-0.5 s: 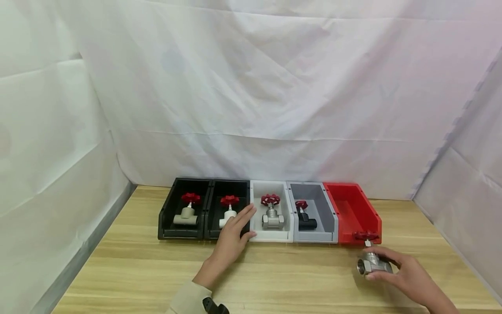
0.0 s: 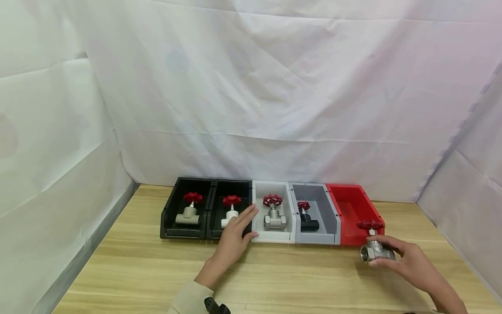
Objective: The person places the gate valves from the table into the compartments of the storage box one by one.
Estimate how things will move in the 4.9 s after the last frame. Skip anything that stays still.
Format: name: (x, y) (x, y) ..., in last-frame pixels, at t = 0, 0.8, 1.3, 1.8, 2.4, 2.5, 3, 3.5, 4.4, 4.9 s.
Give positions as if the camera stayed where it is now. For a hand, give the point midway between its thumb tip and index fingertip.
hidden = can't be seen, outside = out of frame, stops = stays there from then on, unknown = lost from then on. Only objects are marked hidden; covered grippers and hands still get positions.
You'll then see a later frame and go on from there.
silver gate valve with red handwheel: (374, 245) (373, 229) (368, 223) (365, 219) (358, 217) (357, 216) (353, 215) (350, 217) stops
right hand: (372, 253) (371, 236) (366, 230) (362, 226) (354, 224) (354, 224) (348, 224) (346, 225) stops

